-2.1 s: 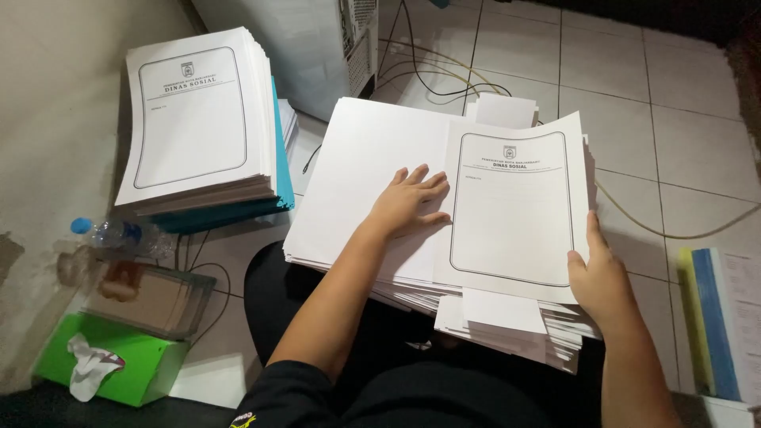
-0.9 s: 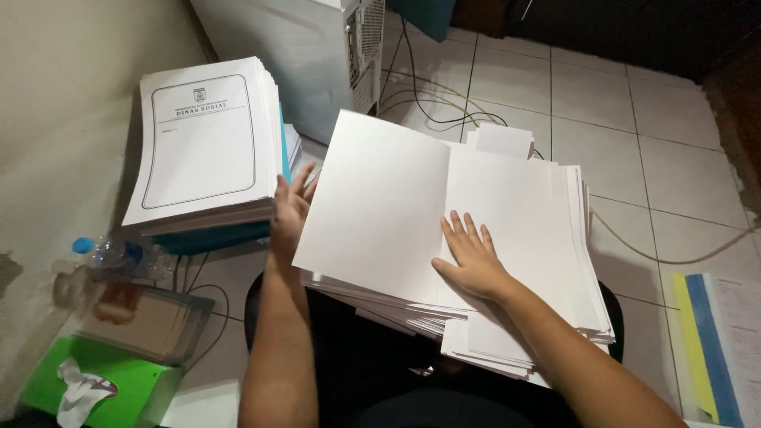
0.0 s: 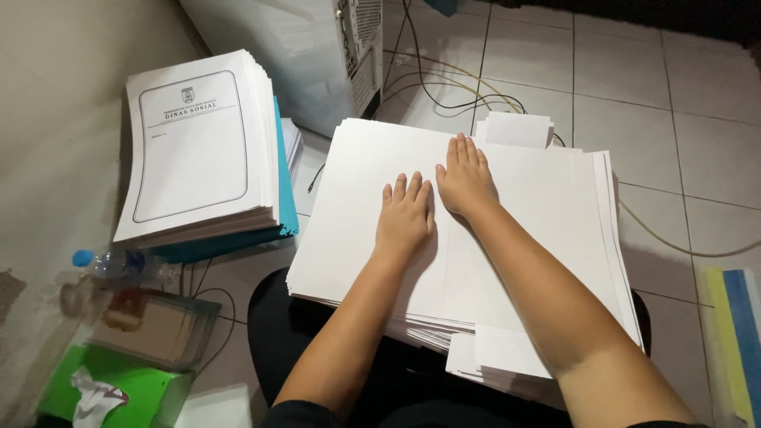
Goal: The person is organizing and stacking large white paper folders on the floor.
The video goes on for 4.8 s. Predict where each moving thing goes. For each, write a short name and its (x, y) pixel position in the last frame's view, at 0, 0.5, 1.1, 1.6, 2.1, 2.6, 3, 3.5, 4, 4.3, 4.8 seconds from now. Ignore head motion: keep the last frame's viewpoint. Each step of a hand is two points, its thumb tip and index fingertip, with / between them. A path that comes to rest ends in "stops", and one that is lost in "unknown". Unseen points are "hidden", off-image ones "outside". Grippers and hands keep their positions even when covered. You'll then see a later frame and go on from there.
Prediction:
white Dinas Sosial paper folder: (452, 226) (453, 226) (449, 228) (458, 226) (454, 226) (460, 231) (453, 225) (458, 231) (454, 237) (367, 215) (367, 215)
left hand: (426, 208)/(427, 183) (453, 212)/(430, 182) (452, 209)/(434, 191) (457, 214)/(436, 187) (456, 213)/(436, 185) (454, 212)/(436, 183) (460, 215)/(447, 182) (437, 206)/(433, 177) (423, 212)/(427, 200) (280, 208)/(262, 192) (248, 192)/(247, 195)
right hand: (439, 165)/(454, 144) (489, 220)/(495, 196) (592, 330)/(578, 284) (621, 274)/(617, 255) (549, 175)/(581, 166) (488, 381)/(491, 301) (532, 235)/(577, 213) (447, 169)/(459, 146) (447, 245)/(449, 212) stops

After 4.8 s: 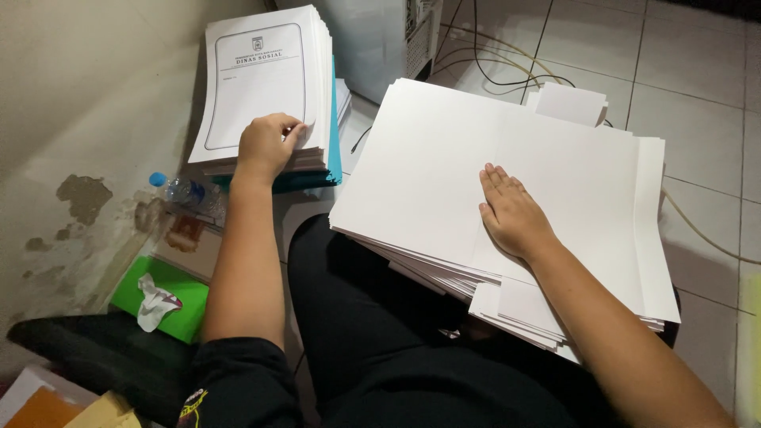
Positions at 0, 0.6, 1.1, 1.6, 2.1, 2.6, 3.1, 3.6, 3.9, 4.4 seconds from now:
white Dinas Sosial paper folder: (257, 86) (520, 178) (571, 204) (563, 206) (561, 204) (565, 189) (492, 188) (490, 194) (487, 197) (490, 190)
left hand: (305, 128)/(303, 131) (573, 268)/(565, 258) (492, 180)/(497, 178) (507, 204)/(501, 166) (508, 207)/(499, 167) (494, 187)/(501, 168) (458, 171)/(466, 146) (475, 148)/(478, 123) (478, 169)/(492, 148) (493, 170)/(493, 152)
right hand: (481, 204)/(482, 175) (572, 219)/(568, 207) (632, 251)/(652, 222) (623, 252)/(657, 223) (620, 249)/(654, 215) (636, 193)/(611, 177) (479, 203)/(495, 174) (477, 204)/(488, 172) (485, 202)/(490, 173) (573, 214)/(577, 181)

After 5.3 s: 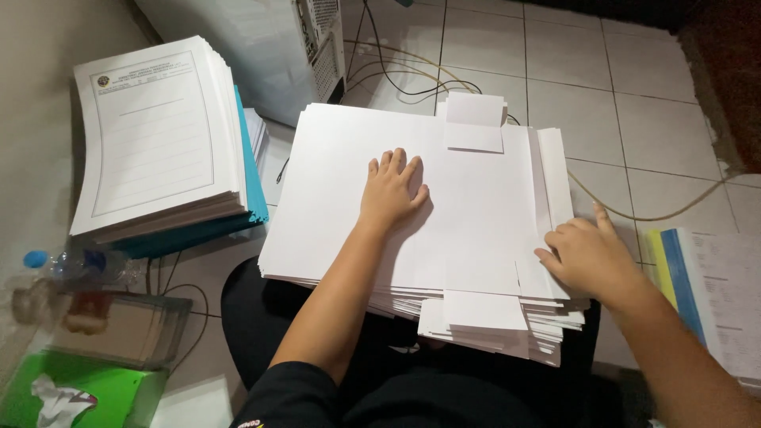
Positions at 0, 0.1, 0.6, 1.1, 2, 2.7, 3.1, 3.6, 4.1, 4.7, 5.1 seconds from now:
right hand: (536, 253)/(551, 253) (541, 259)/(551, 245) (530, 250)/(533, 237) (523, 235)/(526, 223) (504, 150)/(527, 134) (507, 280)/(509, 241) (482, 281)/(502, 263) (499, 248)/(501, 266) (485, 263)/(495, 264) (494, 283)/(489, 283) (438, 266)/(450, 233)

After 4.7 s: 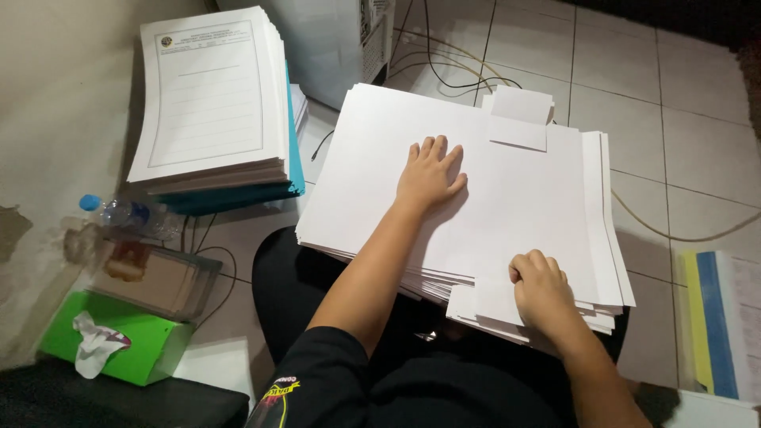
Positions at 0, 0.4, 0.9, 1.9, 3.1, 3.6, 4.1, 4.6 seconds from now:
left hand: (464, 177)/(460, 151) (465, 175)/(461, 149) (457, 172)/(458, 150) (457, 167)/(448, 147) (472, 151)/(473, 145) (617, 222)/(614, 227) (500, 214)/(498, 202) (440, 202)/(442, 182)
right hand: (525, 281)/(521, 281) (473, 257)/(486, 227) (495, 144)/(523, 139) (552, 171)/(591, 162) (541, 178)/(574, 164) (544, 178)/(565, 163) (545, 177)/(565, 162) (463, 201)/(469, 170)

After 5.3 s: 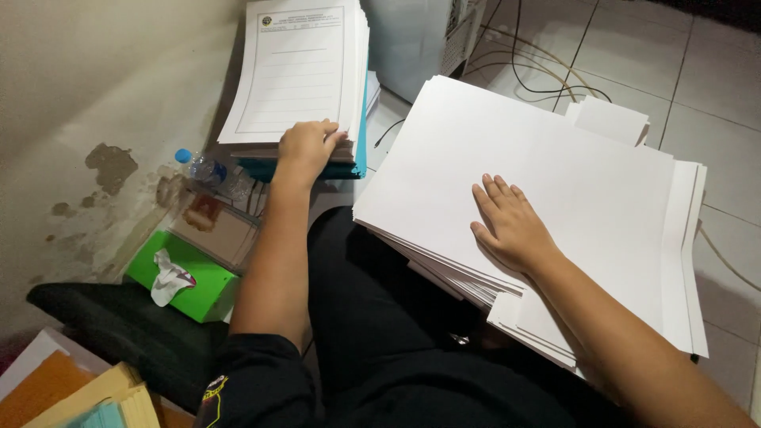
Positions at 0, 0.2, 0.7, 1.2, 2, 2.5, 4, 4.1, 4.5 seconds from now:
white lined folder with round logo: (295, 71) (299, 74) (557, 207) (605, 229) (597, 227) (598, 227) (519, 204) stops
left hand: (343, 136)/(336, 130) (344, 122)/(346, 125) (584, 300)/(581, 282) (522, 211)/(525, 198) (524, 228)/(520, 204) (525, 227)/(518, 205) (524, 181)/(534, 159) stops
right hand: (470, 225)/(475, 189) (470, 225)/(474, 191) (602, 260)/(609, 221) (662, 289)/(691, 261) (661, 285)/(691, 255) (657, 279)/(688, 250) (524, 236)/(526, 197) (544, 243)/(534, 202) (635, 313)/(625, 270)

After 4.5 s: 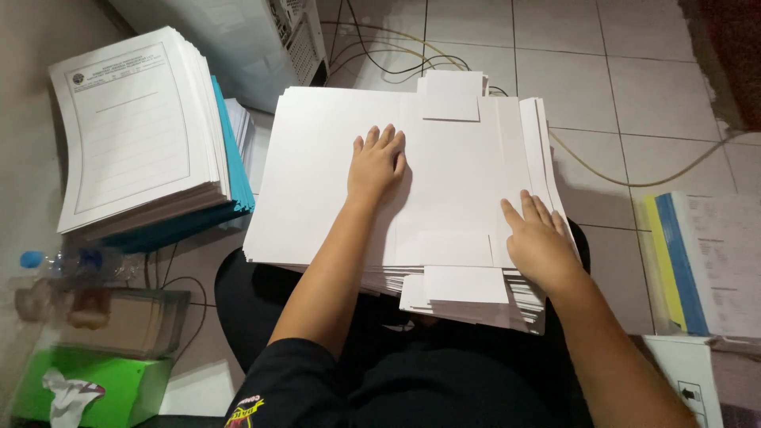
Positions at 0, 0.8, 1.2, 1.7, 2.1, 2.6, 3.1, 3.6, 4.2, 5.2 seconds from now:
left hand: (402, 155)/(403, 134) (411, 156)/(407, 132) (410, 155)/(407, 134) (408, 154)/(408, 134) (410, 155)/(410, 133) (404, 155)/(407, 134) (402, 154)/(405, 134) (411, 162)/(410, 139) (419, 137)/(408, 115) (407, 240)/(408, 210)
right hand: (522, 240)/(505, 206) (490, 170)/(515, 144) (490, 133)/(507, 114) (487, 256)/(494, 194) (436, 277)/(445, 208) (408, 152)/(433, 125) (415, 109)/(437, 97) (486, 159)/(522, 143) (487, 160)/(523, 144) (413, 213)/(432, 180)

